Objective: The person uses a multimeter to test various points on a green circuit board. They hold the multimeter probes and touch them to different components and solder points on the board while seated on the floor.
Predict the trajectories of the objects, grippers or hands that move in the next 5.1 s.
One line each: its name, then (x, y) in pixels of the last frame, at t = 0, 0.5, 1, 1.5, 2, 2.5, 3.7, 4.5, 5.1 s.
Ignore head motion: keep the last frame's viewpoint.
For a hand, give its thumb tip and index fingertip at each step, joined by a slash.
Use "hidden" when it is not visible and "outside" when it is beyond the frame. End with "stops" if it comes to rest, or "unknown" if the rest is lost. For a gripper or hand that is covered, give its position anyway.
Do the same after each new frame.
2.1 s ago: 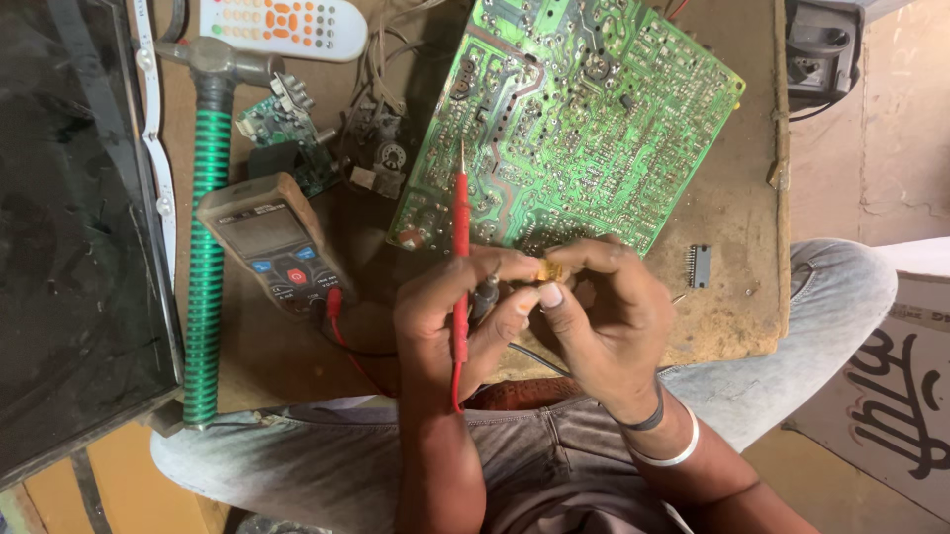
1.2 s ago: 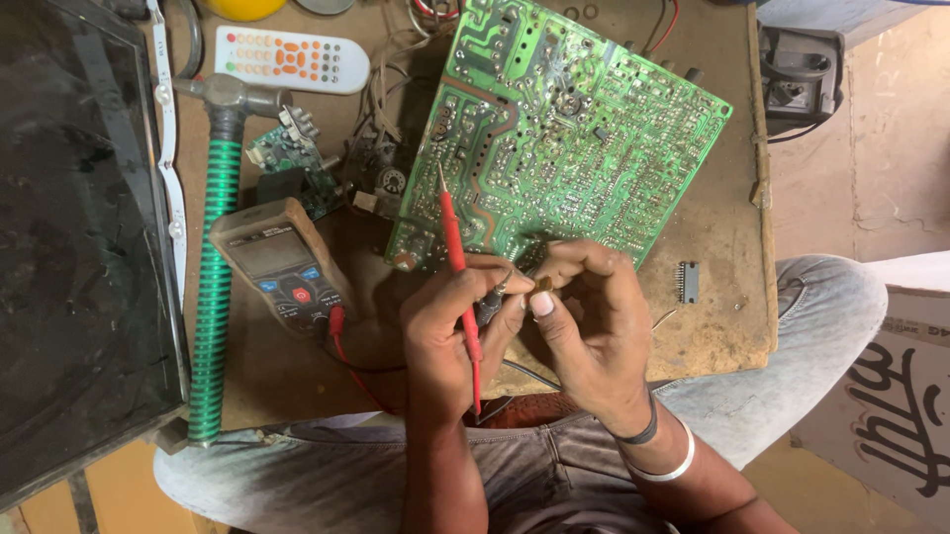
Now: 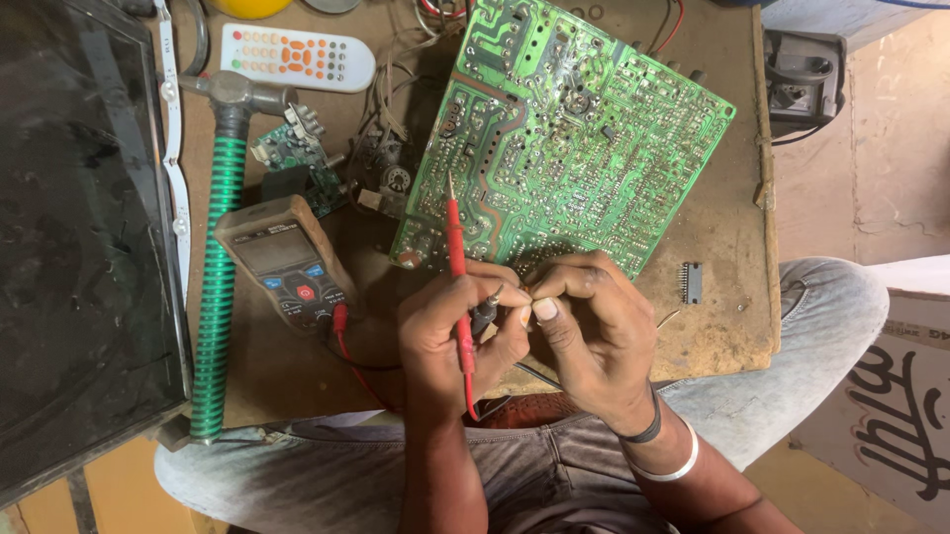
red and black multimeter probes: (468, 298) (470, 298) (469, 290) (465, 293) (460, 294) (460, 290) (469, 289) (466, 291) (459, 281)
left hand: (525, 308)/(515, 293) (530, 307)/(518, 285) (522, 292)/(509, 255) (520, 295)/(505, 259) (523, 292)/(499, 259) (519, 298)/(498, 269) (518, 287)/(514, 272) (522, 296)/(511, 280) (501, 274)/(502, 246)
right hand: (540, 295)/(540, 288) (546, 297)/(551, 288) (532, 294)/(535, 275) (534, 294)/(543, 280) (533, 292)/(543, 283) (537, 282)/(545, 271) (535, 284)/(544, 266) (533, 283)/(546, 270) (634, 250)/(638, 245)

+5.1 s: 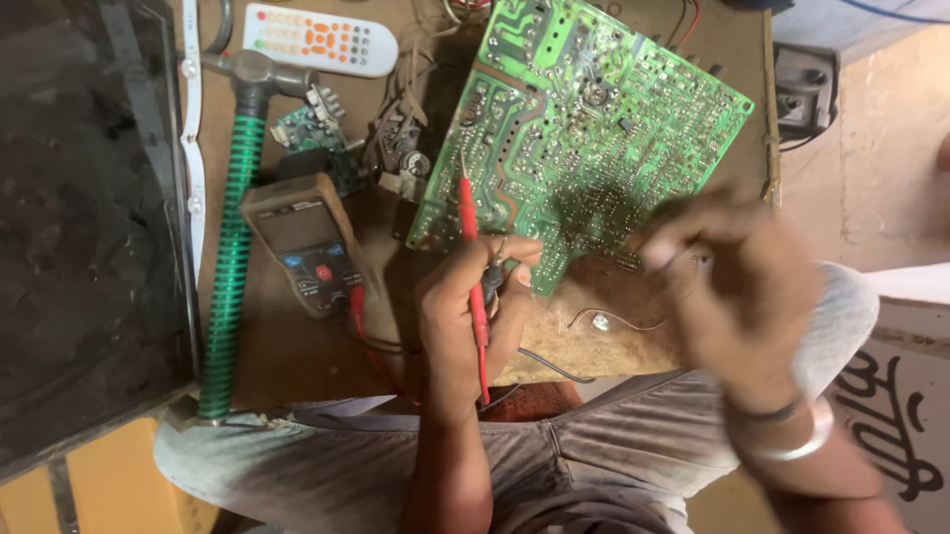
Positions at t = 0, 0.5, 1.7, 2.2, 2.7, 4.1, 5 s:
right hand: (662, 251)/(667, 246) (583, 5)/outside (577, 46)/(557, 31) (575, 47)/(562, 40) (574, 52)/(565, 45) (578, 56)/(569, 43) (579, 57)/(573, 45)

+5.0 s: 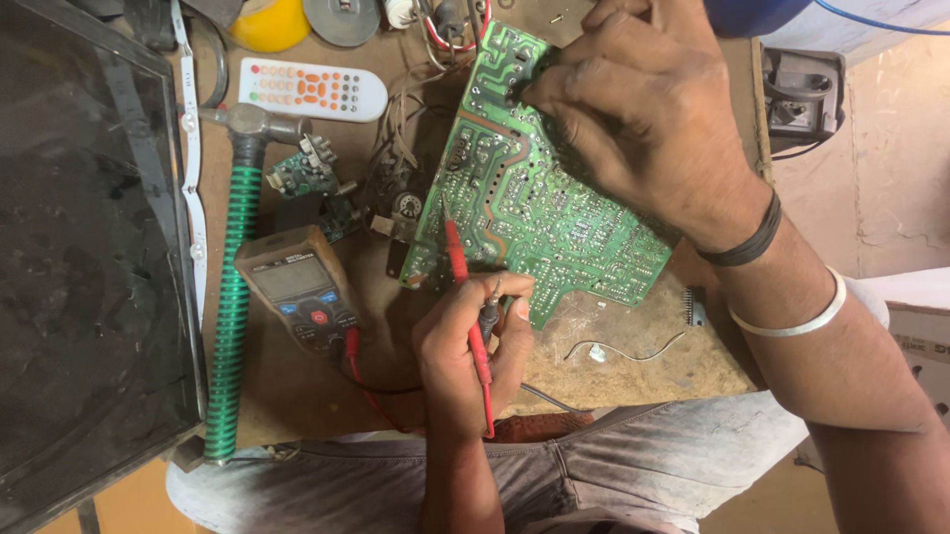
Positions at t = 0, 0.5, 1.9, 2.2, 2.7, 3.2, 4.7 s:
right hand: (552, 112)/(545, 105) (568, 112)/(557, 108) (573, 116)/(560, 110) (571, 120)/(555, 110) (578, 116)/(561, 107) (580, 113)/(564, 108) (575, 131)/(555, 119)

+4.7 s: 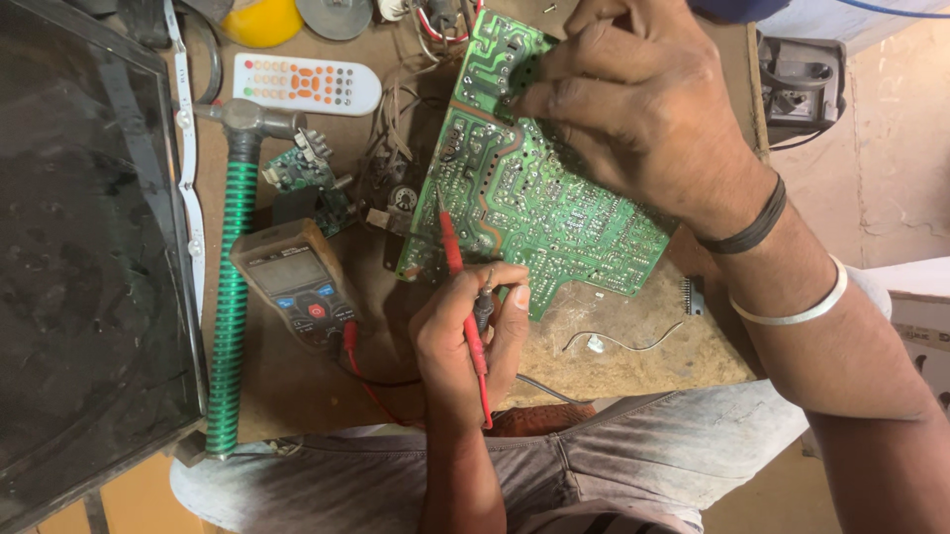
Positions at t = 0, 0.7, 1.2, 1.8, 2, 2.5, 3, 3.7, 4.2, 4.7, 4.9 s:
small yellow-orange electronic component: hidden hidden hidden (498, 163) (466, 255) (462, 279) (480, 278) (471, 278) (467, 271) (482, 281) (472, 275)
red and black multimeter probes: (471, 303) (467, 303) (466, 302) (460, 303) (442, 302) (439, 302) (449, 301) (435, 301) stops
left hand: (523, 285)/(515, 270) (518, 286)/(511, 271) (520, 285)/(510, 270) (529, 296)/(505, 271) (503, 294)/(474, 257) (472, 282)/(465, 274) (493, 277)/(471, 295) (492, 279)/(476, 274) (474, 281)/(476, 277) (508, 304)/(480, 279) (482, 279)/(479, 279)
right hand: (558, 117)/(536, 106) (577, 96)/(549, 96) (593, 85)/(570, 81) (526, 153)/(513, 151) (490, 241)/(475, 237) (496, 274)/(469, 271) (511, 270)/(480, 276) (477, 272)/(471, 261) (479, 274)/(469, 258) (487, 273)/(468, 262) (487, 278)/(467, 267)

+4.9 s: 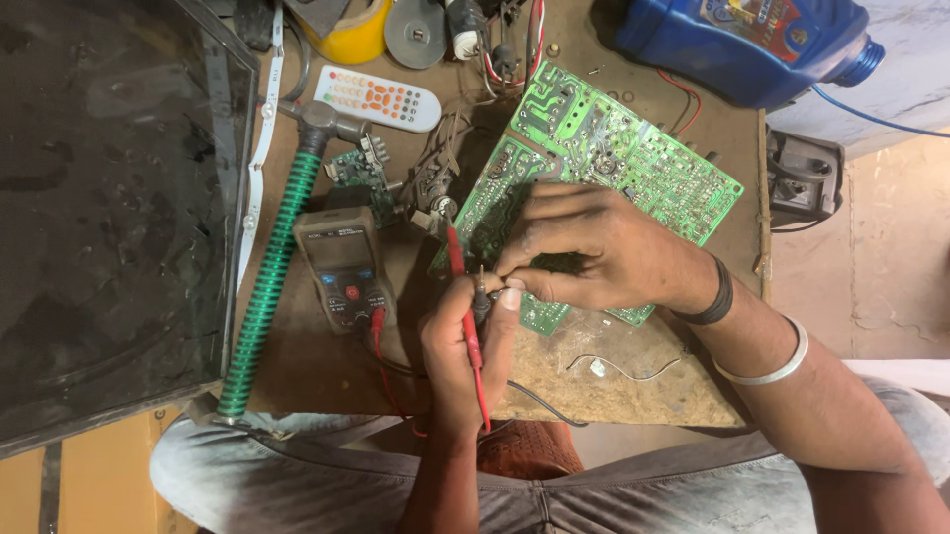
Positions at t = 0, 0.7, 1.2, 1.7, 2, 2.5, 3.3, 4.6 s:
small yellow-orange electronic component: (505, 283) (499, 284) (561, 202) (634, 108) (642, 84) (633, 86) (695, 63) (724, 67)
left hand: (512, 290)/(508, 290) (512, 296)/(505, 294) (503, 290)/(503, 275) (510, 293)/(504, 273) (504, 289)/(499, 270) stops
right hand: (520, 286)/(505, 272) (515, 285)/(499, 272) (515, 258)/(515, 246) (653, 85)/(644, 85) (650, 92)/(641, 58) (630, 97)/(635, 65) (706, 64)/(718, 68) (737, 79)/(721, 65)

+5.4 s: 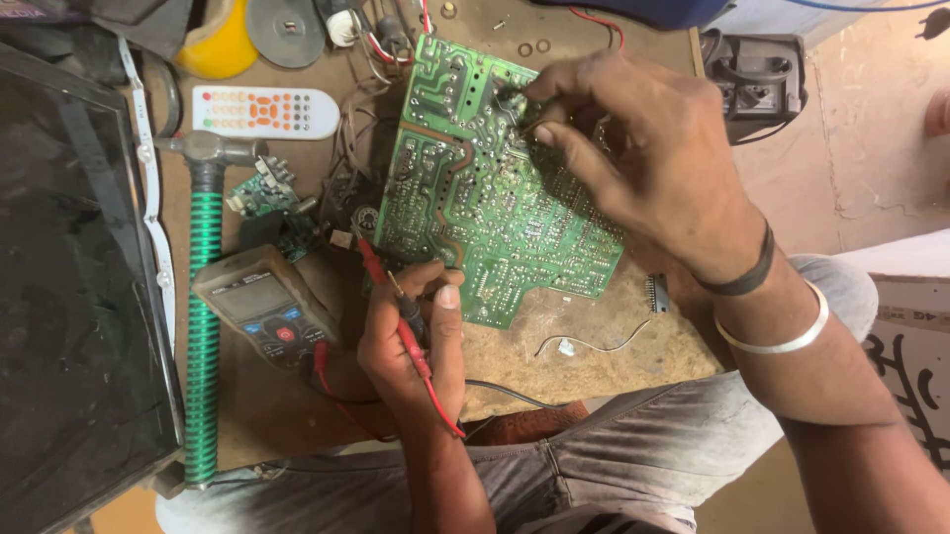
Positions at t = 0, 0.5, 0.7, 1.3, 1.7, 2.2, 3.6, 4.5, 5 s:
small yellow-orange electronic component: (576, 76) (554, 116) (546, 131) hidden hidden hidden (548, 264) hidden hidden
left hand: (448, 288)/(434, 267) (448, 288)/(435, 272) (451, 290)/(438, 272) (448, 291)/(435, 272) (446, 289)/(435, 275) (445, 290)/(436, 275) (443, 290)/(431, 274) (436, 294)/(439, 287) (446, 301)/(433, 294)
right hand: (546, 134)/(549, 114) (556, 131)/(565, 124) (611, 78)/(595, 68) (554, 141)/(558, 135) (573, 124)/(572, 136) (552, 128)/(552, 133) (564, 283)/(540, 249) (465, 292)/(448, 278) (464, 306)/(451, 298)

